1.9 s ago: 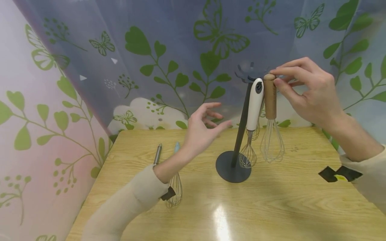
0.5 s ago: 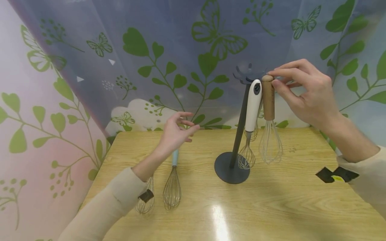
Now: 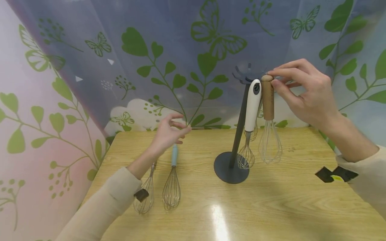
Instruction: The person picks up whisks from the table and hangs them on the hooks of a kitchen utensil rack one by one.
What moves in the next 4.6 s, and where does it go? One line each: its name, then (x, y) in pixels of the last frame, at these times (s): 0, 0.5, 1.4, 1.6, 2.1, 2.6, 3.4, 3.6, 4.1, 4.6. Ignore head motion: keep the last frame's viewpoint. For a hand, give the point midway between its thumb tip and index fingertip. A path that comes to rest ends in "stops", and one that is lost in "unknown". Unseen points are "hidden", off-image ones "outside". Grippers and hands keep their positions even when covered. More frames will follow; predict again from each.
left hand: (187, 122) (179, 125) (172, 135) (172, 137) (172, 141) (174, 143) (174, 143) (175, 144) (176, 148) (177, 151)

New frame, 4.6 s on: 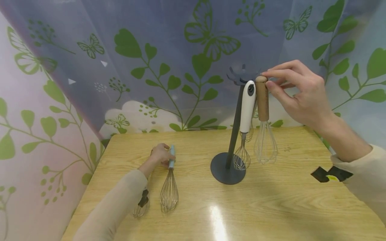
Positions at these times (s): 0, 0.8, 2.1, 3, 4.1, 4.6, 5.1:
whisk with light blue handle: (171, 175) (171, 175) (173, 169) (174, 165) (184, 162) (190, 161) (195, 159)
left hand: (173, 152) (175, 153) (176, 144) (177, 140) (188, 137) (195, 137) (200, 135)

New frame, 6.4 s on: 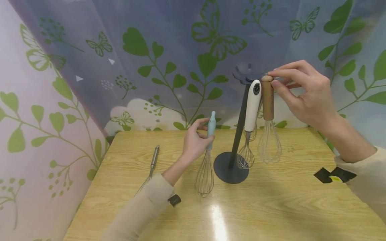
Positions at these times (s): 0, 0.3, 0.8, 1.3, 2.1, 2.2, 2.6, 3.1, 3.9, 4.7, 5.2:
whisk with light blue handle: (208, 152) (211, 149) (214, 145) (216, 140) (220, 134) (221, 133) (221, 129) (221, 126) (223, 123) stops
left hand: (211, 127) (213, 125) (217, 121) (218, 116) (224, 109) (224, 109) (225, 105) (226, 102) (230, 100) stops

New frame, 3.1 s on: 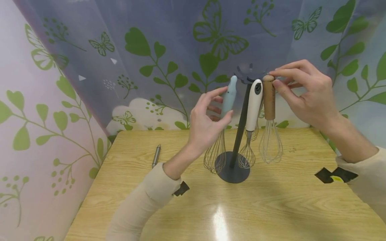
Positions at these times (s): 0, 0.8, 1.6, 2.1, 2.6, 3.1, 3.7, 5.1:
left hand: (227, 102) (231, 100) (232, 99) (232, 99) (233, 100) (233, 100) (234, 100) (238, 103)

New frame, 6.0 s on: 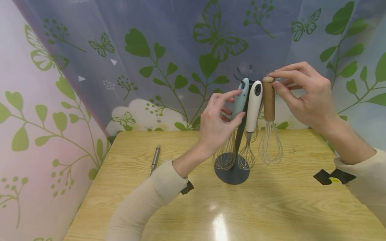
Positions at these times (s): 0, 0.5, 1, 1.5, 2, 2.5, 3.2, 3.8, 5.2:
left hand: (240, 104) (241, 103) (242, 103) (241, 103) (236, 104) (227, 106) (207, 111) (192, 115) (162, 125)

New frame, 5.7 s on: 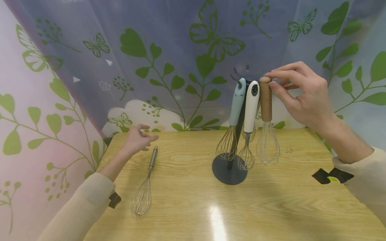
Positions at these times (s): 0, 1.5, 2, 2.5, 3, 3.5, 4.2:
left hand: (156, 131) (153, 148) (155, 153) (157, 156) (157, 158) (157, 156) (162, 152)

